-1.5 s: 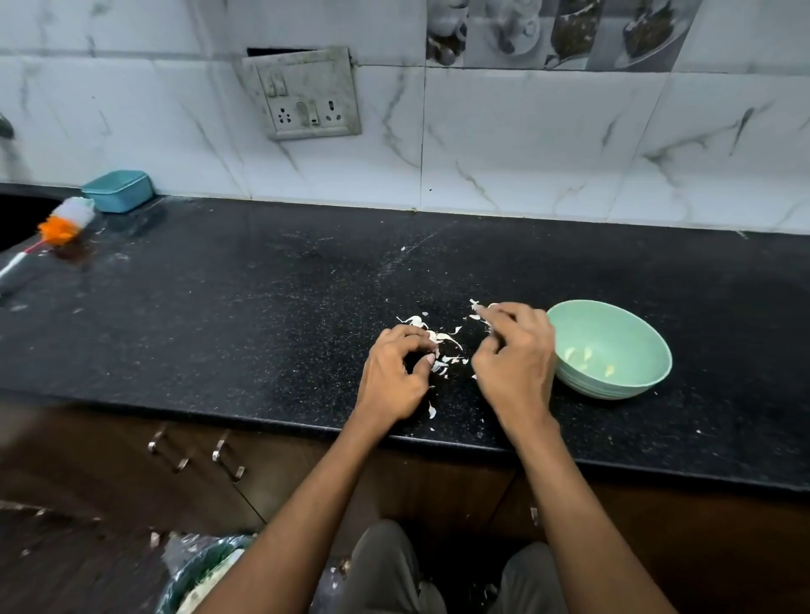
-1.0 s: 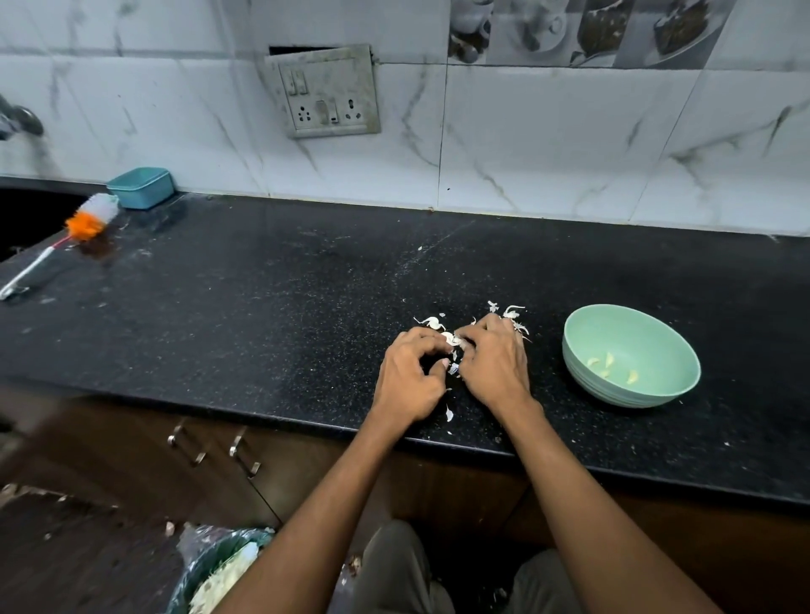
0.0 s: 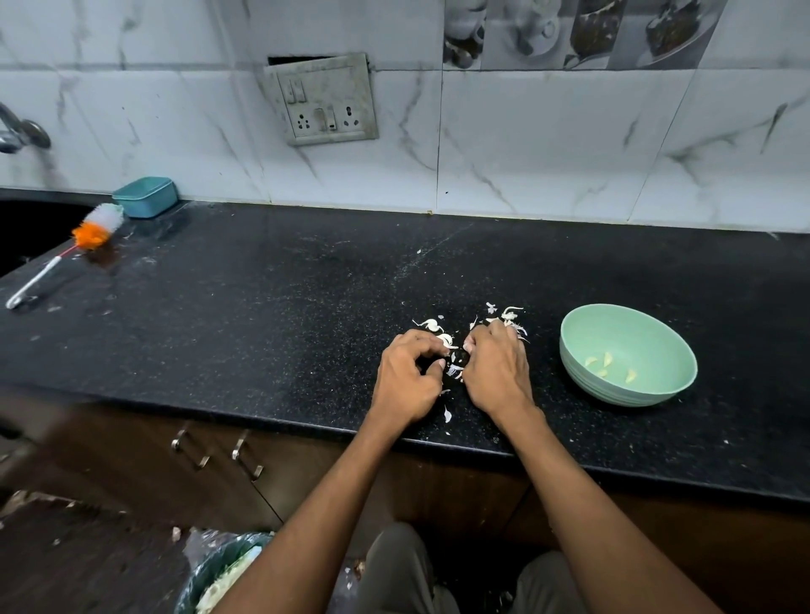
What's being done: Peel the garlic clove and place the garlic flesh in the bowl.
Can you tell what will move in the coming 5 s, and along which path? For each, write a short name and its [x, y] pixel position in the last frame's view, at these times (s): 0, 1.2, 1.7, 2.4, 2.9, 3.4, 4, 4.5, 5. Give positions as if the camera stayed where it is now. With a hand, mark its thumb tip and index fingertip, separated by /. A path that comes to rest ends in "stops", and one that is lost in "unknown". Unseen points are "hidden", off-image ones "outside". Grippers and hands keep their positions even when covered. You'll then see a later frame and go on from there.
left hand: [439, 363]/[447, 357] [452, 341]/[456, 347] [459, 349]/[466, 352] [465, 355]/[471, 356] [469, 352]/[473, 349] [466, 363]/[475, 352] [457, 356]/[460, 344] [461, 359]/[463, 354] [467, 355]/[473, 349]
right hand: [478, 347]/[471, 342] [468, 354]/[464, 355] [479, 352]/[474, 352] [482, 355]/[477, 359] [486, 355]/[480, 355] [481, 355]/[473, 357] [474, 352]/[474, 345] [468, 353]/[462, 376] [476, 347]/[472, 370]

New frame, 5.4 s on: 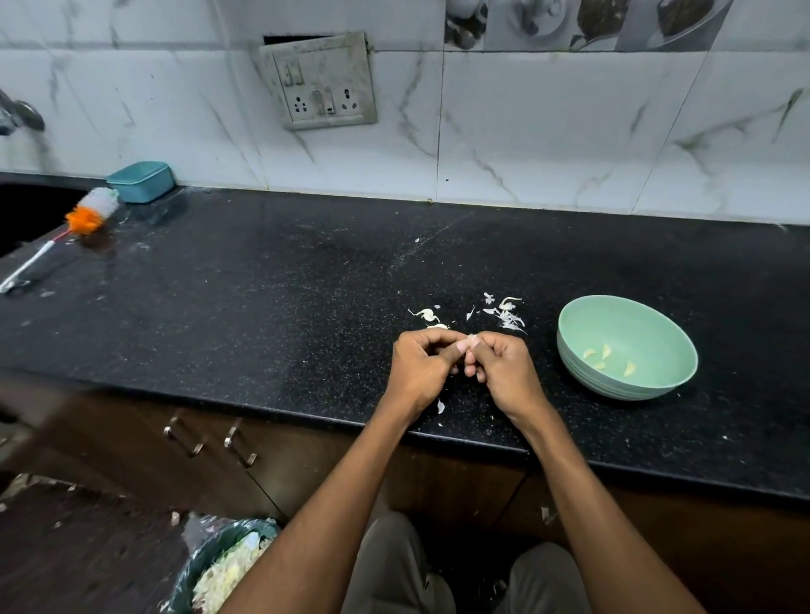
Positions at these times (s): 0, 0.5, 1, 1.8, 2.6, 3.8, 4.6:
left hand: [464, 342]/[471, 343] [451, 340]/[462, 344] [450, 338]/[459, 337] [456, 341]/[453, 343] [462, 356]/[461, 347] [468, 364]/[464, 356] [459, 350]/[463, 335]
right hand: [472, 341]/[464, 358] [470, 340]/[463, 361] [477, 343]/[479, 329] [470, 345]/[467, 330] [472, 347]/[462, 348] [470, 355]/[465, 349] [477, 348]/[468, 341]

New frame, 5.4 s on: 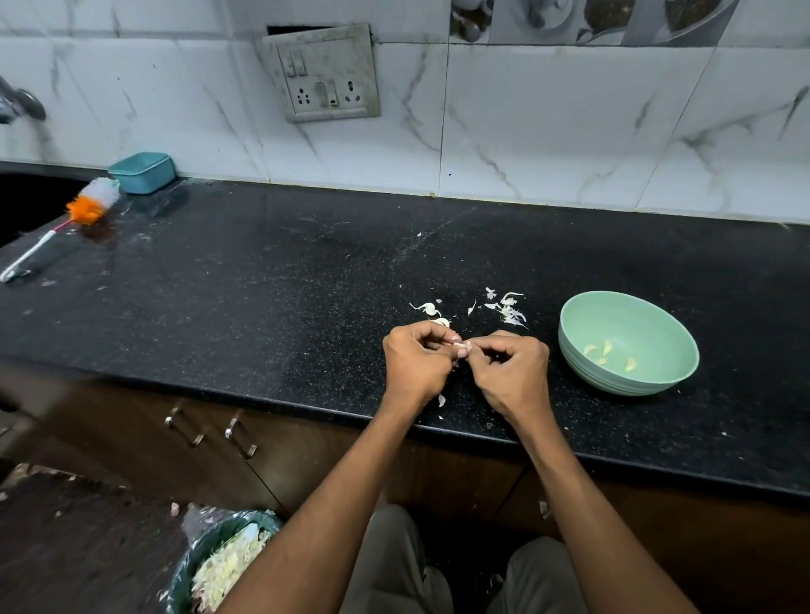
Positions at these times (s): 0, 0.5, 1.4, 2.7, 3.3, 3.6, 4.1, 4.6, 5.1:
left hand: [464, 352]/[457, 345] [458, 354]/[458, 347] [464, 344]/[462, 335] [463, 347]/[467, 333] [463, 349]/[466, 337] [461, 347]/[464, 331] [458, 346]/[460, 327] [457, 342]/[459, 334] [450, 336]/[455, 342]

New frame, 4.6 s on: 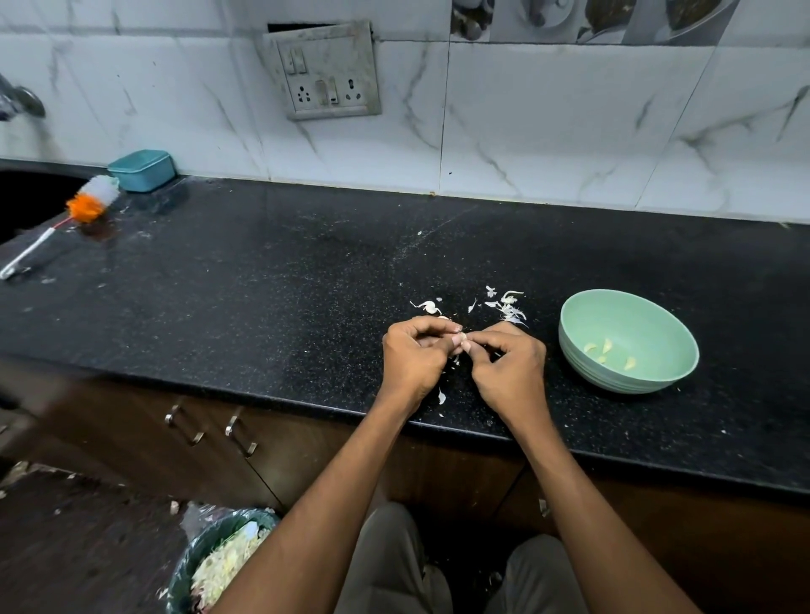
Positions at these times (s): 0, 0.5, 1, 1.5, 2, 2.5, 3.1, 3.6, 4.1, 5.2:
left hand: [458, 340]/[459, 332] [451, 334]/[455, 340] [450, 331]/[459, 339] [454, 335]/[461, 341] [461, 340]/[464, 343] [456, 342]/[461, 349] [451, 336]/[458, 341] [448, 329]/[455, 332] [445, 329]/[451, 332] [459, 349]/[461, 348]

